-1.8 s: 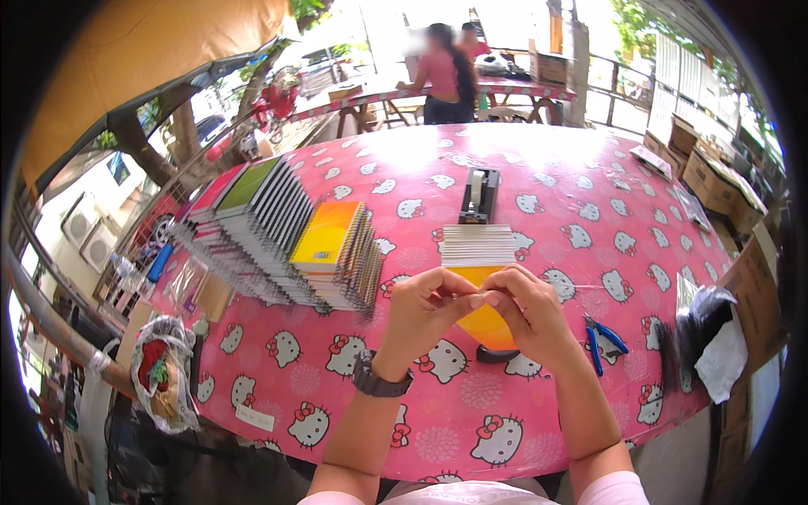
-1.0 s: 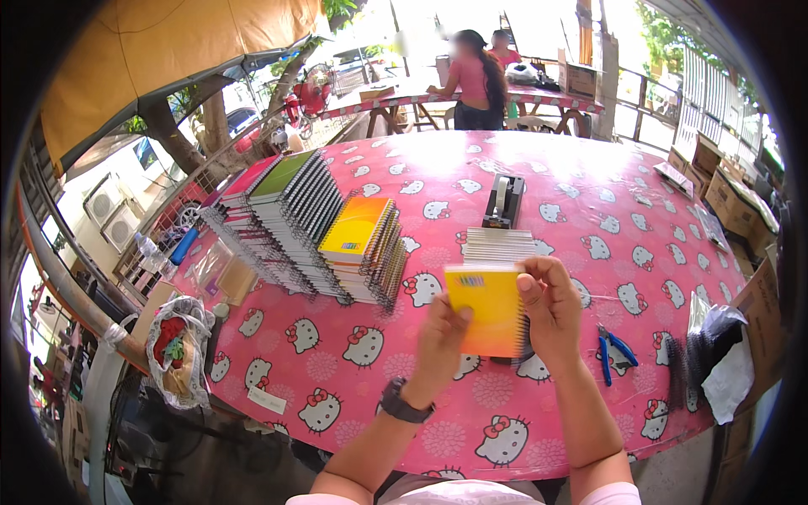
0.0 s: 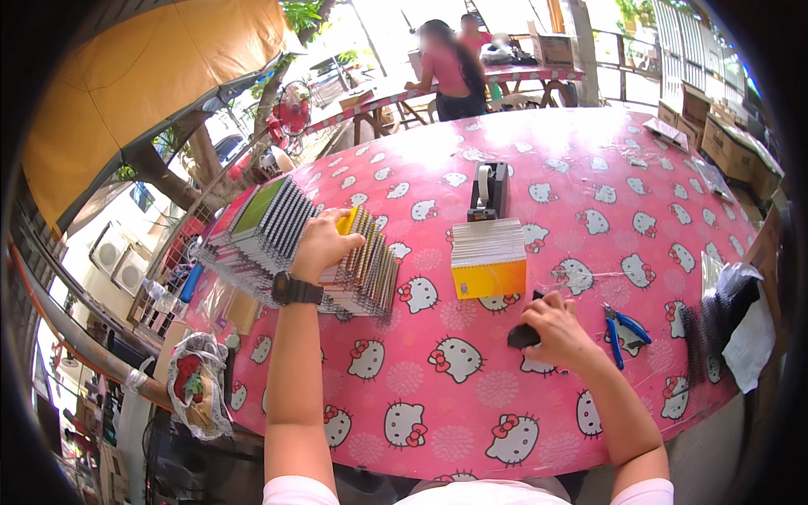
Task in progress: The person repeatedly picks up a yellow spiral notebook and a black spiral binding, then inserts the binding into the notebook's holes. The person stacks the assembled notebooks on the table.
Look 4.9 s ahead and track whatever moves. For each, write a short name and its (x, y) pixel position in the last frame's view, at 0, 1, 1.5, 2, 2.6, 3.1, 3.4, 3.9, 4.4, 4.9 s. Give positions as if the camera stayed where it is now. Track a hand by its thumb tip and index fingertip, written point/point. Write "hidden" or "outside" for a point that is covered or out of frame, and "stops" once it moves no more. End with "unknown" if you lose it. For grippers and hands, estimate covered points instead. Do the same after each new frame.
yellow spiral notebook: (490, 279) (500, 274) (480, 336) (475, 337) (478, 341) (474, 346) (476, 346) (476, 347) (465, 349) (473, 355)
black curved pad tool: (528, 331) (553, 321) (552, 308) (552, 308) (552, 308) (552, 308) (552, 308) (552, 308) (552, 308) (549, 319)
black spiral binding coil: hidden hidden (691, 320) (694, 333) (539, 323) (546, 329) (545, 334) (536, 338) (533, 347) (554, 359)
left hand: (364, 240)/(347, 207) (488, 265)/(491, 260) (473, 327)/(492, 314) (480, 333)/(499, 322) (481, 340)/(500, 327) (482, 340)/(497, 333) (482, 341)/(498, 335) (484, 344)/(492, 332) (502, 353)/(503, 341) (513, 359)/(510, 348)
right hand: (527, 353)/(524, 325) (550, 297)/(557, 294) (693, 322)/(701, 316) (700, 313)/(704, 308) (522, 317)/(513, 299) (536, 338)/(531, 324) (536, 339)/(532, 331) (527, 345)/(516, 323) (518, 353)/(515, 329) (553, 349)/(549, 306)

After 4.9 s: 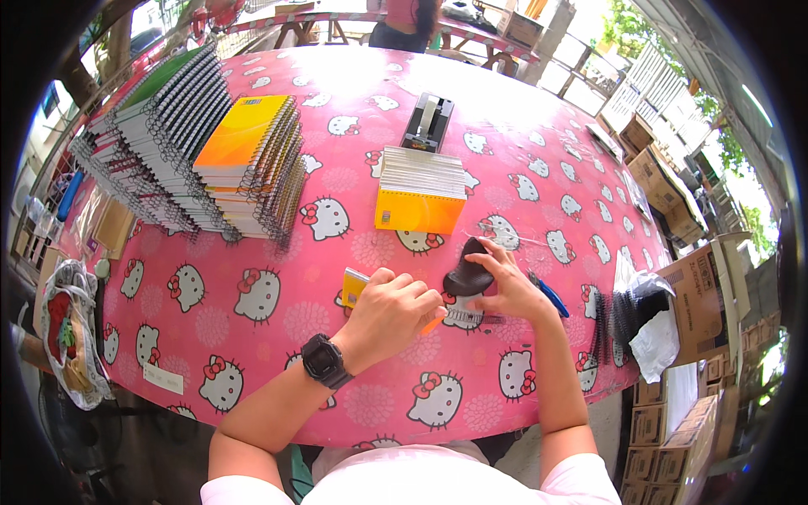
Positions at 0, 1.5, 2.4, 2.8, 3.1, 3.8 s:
yellow spiral notebook: (391, 303) (391, 302) (419, 321) (421, 322) (421, 322) (449, 260)
black curved pad tool: (468, 273) (450, 291) (448, 306) (440, 294) (431, 299) hidden
black spiral binding coil: (486, 318) (437, 333) (450, 332) (446, 328) (437, 324) hidden
left hand: (438, 312)/(436, 299) (394, 306)/(379, 264) (402, 310)/(390, 289) (408, 315)/(394, 291) (407, 316)/(394, 292) (430, 206)/(425, 193)
right hand: (470, 305)/(470, 258) (469, 306)/(446, 289) (464, 316)/(438, 300) (463, 305)/(436, 295) (439, 312)/(426, 292) (441, 216)/(450, 192)

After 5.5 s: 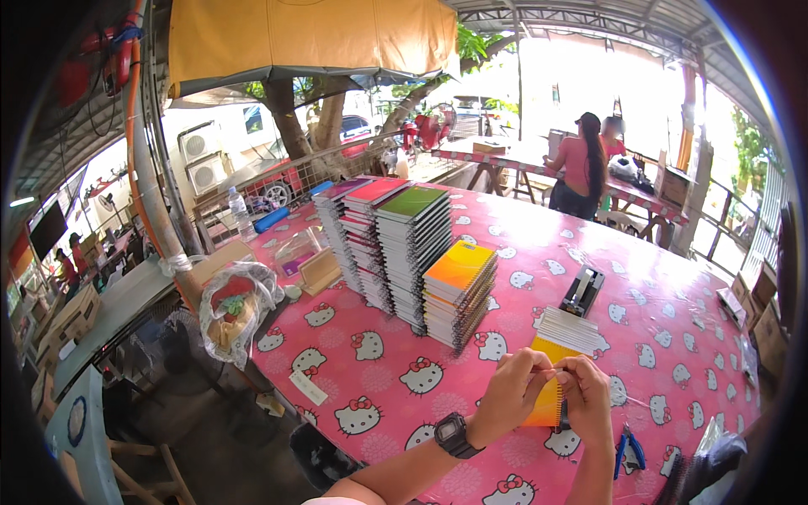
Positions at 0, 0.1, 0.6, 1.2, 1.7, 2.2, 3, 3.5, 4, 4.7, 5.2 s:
yellow spiral notebook: (540, 399) (539, 398) (476, 248) (468, 265) (460, 263) stops
yellow spiral notebook: (555, 347) (555, 347) (555, 347) (555, 347) (553, 359) (535, 364) (506, 401) (507, 394) (511, 389) stops
black spiral binding coil: (559, 401) (558, 401) (468, 226) (492, 266) (483, 269) stops
black spiral binding coil: hidden hidden hidden hidden hidden hidden hidden (692, 459) (569, 406) (565, 405) (557, 415)
left hand: (547, 371)/(540, 365) (545, 372)/(538, 365) (449, 255)/(437, 231) (483, 274)/(475, 247) (473, 274)/(478, 257) (479, 274)/(476, 251) (515, 411)/(534, 406) (515, 402)/(533, 399) (525, 400)/(539, 394) (529, 401)/(536, 395) (536, 411)/(539, 401)
right hand: (559, 375)/(560, 367) (558, 375)/(558, 369) (605, 366)/(621, 341) (592, 363)/(604, 347) (577, 362)/(583, 351) (564, 368)/(568, 362) (670, 429)/(672, 430) (692, 450)/(697, 444) (558, 407)/(559, 398) (555, 407)/(553, 398) (550, 411)/(552, 394)

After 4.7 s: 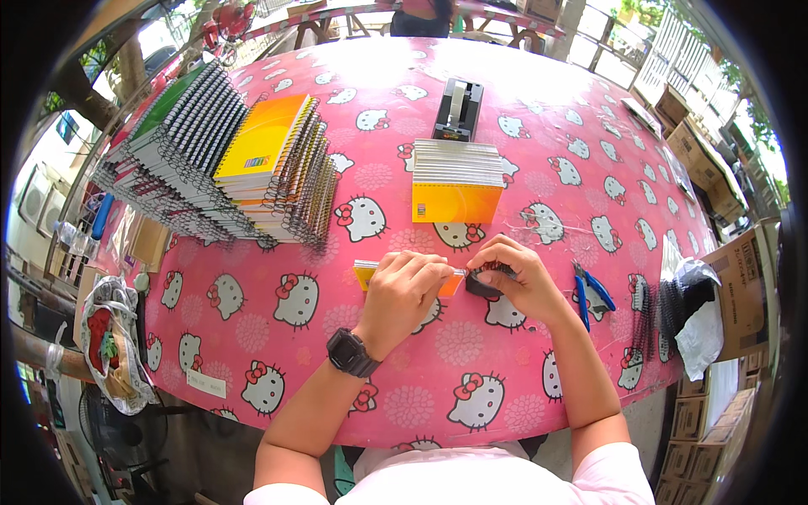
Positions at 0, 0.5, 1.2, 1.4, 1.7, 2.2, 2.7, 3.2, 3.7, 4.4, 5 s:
yellow spiral notebook: (407, 279) (406, 280) (408, 290) (419, 291) (429, 301) (430, 295) (430, 283) (454, 290) (458, 301) (456, 250) (471, 286)
black curved pad tool: (486, 282) (486, 282) (493, 259) (500, 261) (495, 282) (498, 278) (486, 270) (487, 269) (471, 269) (511, 300) (511, 300)
black spiral binding coil: (495, 269) (488, 285) (498, 308) (496, 308) (506, 326) (483, 312) (475, 290) (481, 296) (473, 299) (477, 214) (488, 238)
left hand: (443, 278)/(448, 268) (458, 289)/(456, 275) (460, 299)/(454, 283) (443, 291)/(432, 281) (453, 303)/(448, 287) (438, 296)/(424, 280) (425, 277)/(408, 233) (430, 271)/(424, 253) (426, 265)/(427, 255) (438, 191)/(445, 179) (461, 223)/(457, 211)
right hand: (482, 274)/(474, 264) (476, 281)/(469, 256) (485, 285)/(487, 244) (531, 265)/(489, 252) (522, 280)/(484, 276) (527, 275)/(489, 272) (494, 274)/(473, 268) (504, 262)/(476, 262) (483, 271)/(464, 261) (467, 197)/(471, 176) (456, 230)/(486, 215)

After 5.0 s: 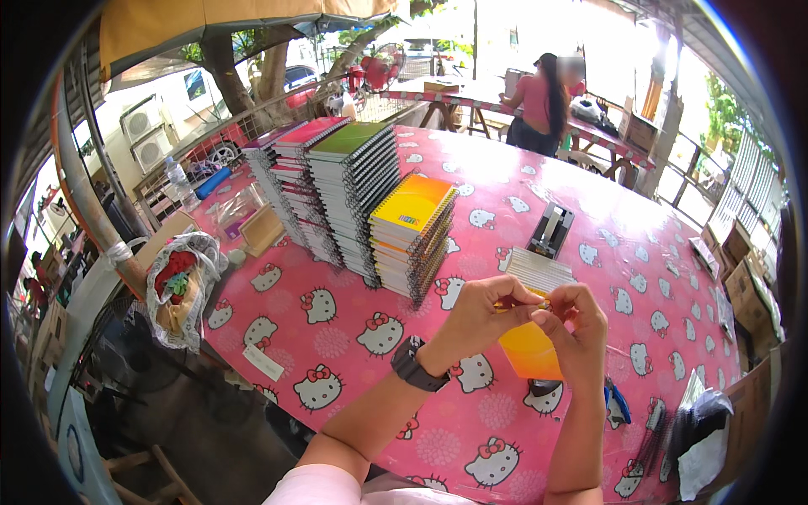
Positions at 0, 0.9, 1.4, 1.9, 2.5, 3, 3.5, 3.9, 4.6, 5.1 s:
yellow spiral notebook: (533, 343) (533, 336) (430, 180) (416, 194) stops
yellow spiral notebook: (529, 304) (529, 304) (529, 304) (529, 304) (531, 303) (504, 341) (506, 358) (503, 361) stops
black curved pad tool: (544, 384) (544, 384) (544, 384) (560, 360) (567, 359) (567, 359) (567, 359) (567, 359) (567, 359) (562, 363)
black spiral binding coil: (551, 319) (554, 343) (451, 193) (435, 200) stops
black spiral binding coil: hidden hidden hidden hidden hidden (668, 413) (566, 367) (561, 377) (556, 381) (555, 404)
left hand: (535, 310)/(534, 301) (528, 294)/(520, 279) (416, 154)/(412, 151) (433, 215)/(424, 183) (537, 294)/(546, 284) (510, 338)/(519, 332) (511, 354)/(528, 355) (507, 359)/(524, 360) (524, 371)/(532, 359) (532, 386)/(531, 373)
right hand: (531, 312)/(552, 309) (547, 304)/(551, 301) (561, 300)/(564, 285) (535, 383)/(555, 354) (655, 397)/(659, 396) (669, 400)/(672, 397) (557, 370)/(555, 353) (548, 382)/(544, 369) (540, 380)/(544, 349) (539, 390)/(553, 348)

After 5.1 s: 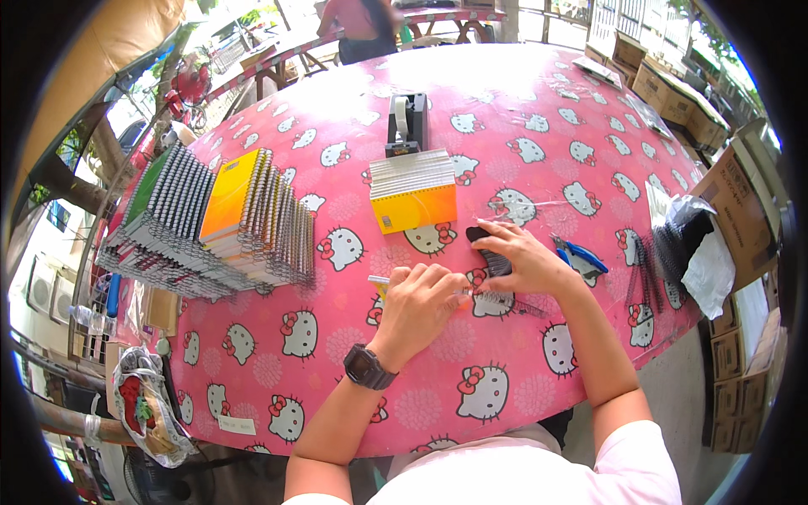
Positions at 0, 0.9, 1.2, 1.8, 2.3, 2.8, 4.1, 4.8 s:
yellow spiral notebook: (419, 293) (422, 298) (428, 300) (430, 294) (444, 295) (448, 300) (465, 298) (230, 193)
black curved pad tool: (492, 252) (472, 279) (472, 275) (468, 271) (469, 270) (455, 275) (513, 228) (495, 229)
black spiral binding coil: (508, 303) (497, 308) (492, 306) (460, 296) (451, 287) (453, 290) (484, 289) (252, 190)
left hand: (470, 299)/(460, 286) (445, 300)/(436, 279) (446, 301)/(430, 244) (399, 281)/(399, 266) (409, 277)/(408, 257) (410, 275)/(416, 259) (462, 275)/(454, 269) (203, 227)/(188, 226)
right hand: (485, 292)/(474, 241) (476, 289)/(467, 276) (466, 284)/(471, 263) (474, 281)/(454, 272) (469, 274)/(459, 268) (464, 280)/(451, 273) (470, 274)/(474, 263) (476, 269)/(478, 238)

